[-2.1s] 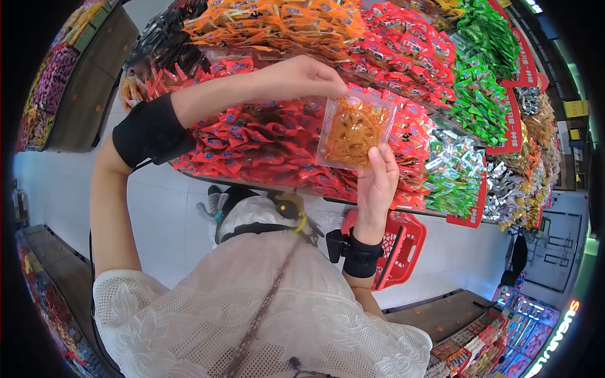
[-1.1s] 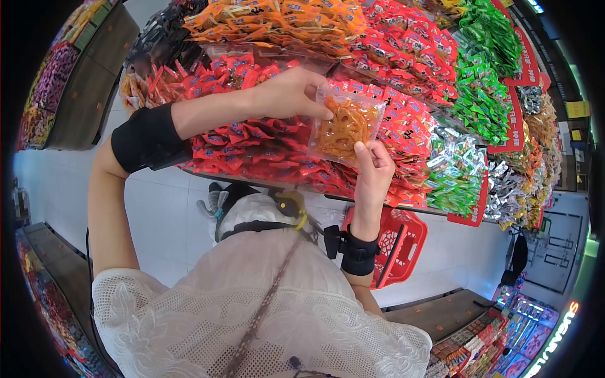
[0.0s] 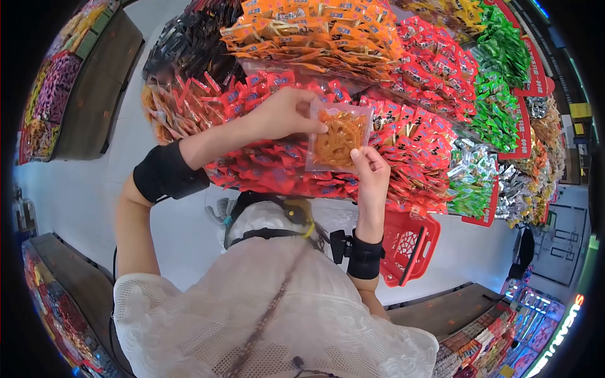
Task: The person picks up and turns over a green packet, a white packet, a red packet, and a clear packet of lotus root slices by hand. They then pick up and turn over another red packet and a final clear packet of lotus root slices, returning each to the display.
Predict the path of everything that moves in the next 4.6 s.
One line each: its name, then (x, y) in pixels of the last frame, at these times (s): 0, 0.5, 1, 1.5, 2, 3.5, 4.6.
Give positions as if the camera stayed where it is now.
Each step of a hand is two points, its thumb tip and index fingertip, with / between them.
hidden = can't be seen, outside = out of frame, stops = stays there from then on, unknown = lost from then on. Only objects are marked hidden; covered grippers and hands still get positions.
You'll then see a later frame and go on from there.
clear packet of lotus root slices: (339, 138) (296, 146) (291, 156) (291, 146) (292, 145) (287, 146) (285, 150)
left hand: (321, 130)/(321, 119) (281, 134)/(281, 127) (275, 145)/(280, 135) (274, 152)/(282, 140) (276, 149)/(279, 139) (274, 149)/(272, 138) (272, 153)/(270, 142)
right hand: (353, 151)/(352, 155) (310, 158)/(308, 161) (304, 170)/(302, 168) (305, 166)/(304, 162) (305, 163)/(305, 162) (292, 167)/(301, 168) (291, 171)/(298, 171)

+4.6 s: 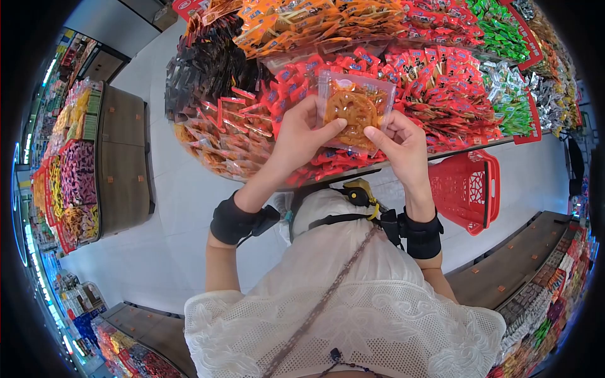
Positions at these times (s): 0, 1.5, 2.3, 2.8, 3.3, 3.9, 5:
clear packet of lotus root slices: (354, 112) (353, 88) (375, 106) (370, 110) stops
left hand: (344, 120)/(336, 112) (335, 117)/(332, 102) (342, 115)/(341, 99) (342, 119)/(347, 109) (343, 121)/(350, 108) (340, 123)/(346, 112) (340, 121)/(345, 112)
right hand: (368, 130)/(374, 128) (365, 125)/(371, 98) (393, 105)/(381, 97) stops

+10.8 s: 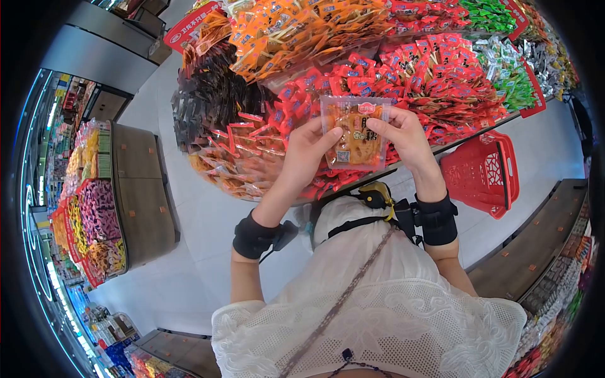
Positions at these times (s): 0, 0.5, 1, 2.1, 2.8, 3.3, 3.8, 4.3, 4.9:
clear packet of lotus root slices: (355, 133) (351, 136) (358, 129) (366, 93) (385, 110) (387, 123) (372, 125) (295, 136) (250, 178)
left hand: (339, 130)/(343, 122) (336, 132)/(342, 122) (340, 125)/(341, 117) (362, 109)/(346, 88) (364, 128)/(364, 127) (368, 145)/(367, 142) (351, 147)/(350, 147) (276, 156)/(276, 153) (243, 193)/(243, 193)
right hand: (369, 120)/(362, 113) (368, 121)/(357, 115) (375, 117)/(366, 110) (394, 104)/(378, 89) (401, 106)/(393, 90) (402, 120)/(396, 107) (385, 122)/(380, 106) (305, 135)/(305, 120) (276, 163)/(270, 166)

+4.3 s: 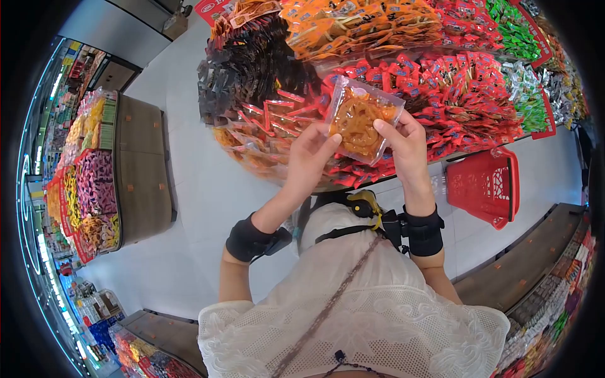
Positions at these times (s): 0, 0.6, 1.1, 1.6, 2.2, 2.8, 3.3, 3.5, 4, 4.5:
clear packet of lotus root slices: (363, 121) (303, 156) (308, 157) (350, 156) (326, 157) (297, 159) (281, 159) (283, 158) (293, 161) (289, 159)
left hand: (338, 138)/(338, 134) (290, 173)/(294, 172) (280, 179)/(284, 174) (248, 160)/(248, 155) (289, 173)/(288, 159) (289, 182)/(295, 173) (288, 185)/(292, 179) (288, 184)/(291, 178) (285, 156)/(292, 146) (266, 156)/(282, 144)
right hand: (377, 122)/(375, 107) (339, 144)/(327, 147) (328, 158)/(331, 148) (365, 161)/(366, 155) (342, 162)/(344, 156) (318, 158)/(318, 151) (300, 166)/(300, 159) (302, 164)/(304, 160) (310, 168)/(313, 164) (316, 163)/(316, 158)

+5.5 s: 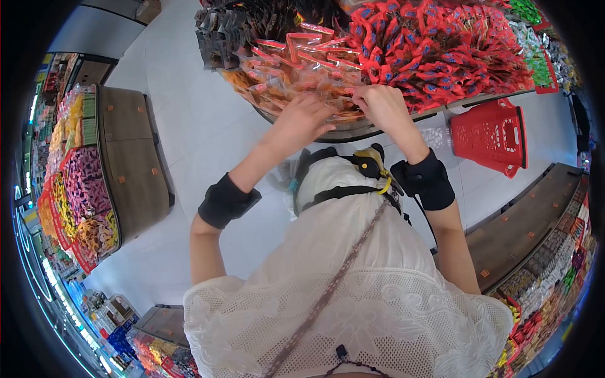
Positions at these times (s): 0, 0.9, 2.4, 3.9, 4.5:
left hand: (331, 127)/(337, 112) (320, 138)/(332, 126) (315, 114)/(321, 105) (274, 99)/(275, 91) (302, 122)/(303, 117)
right hand: (360, 101)/(362, 98) (328, 102)/(329, 98) (343, 97)/(344, 92) (368, 112)/(369, 103) (356, 127)/(353, 119)

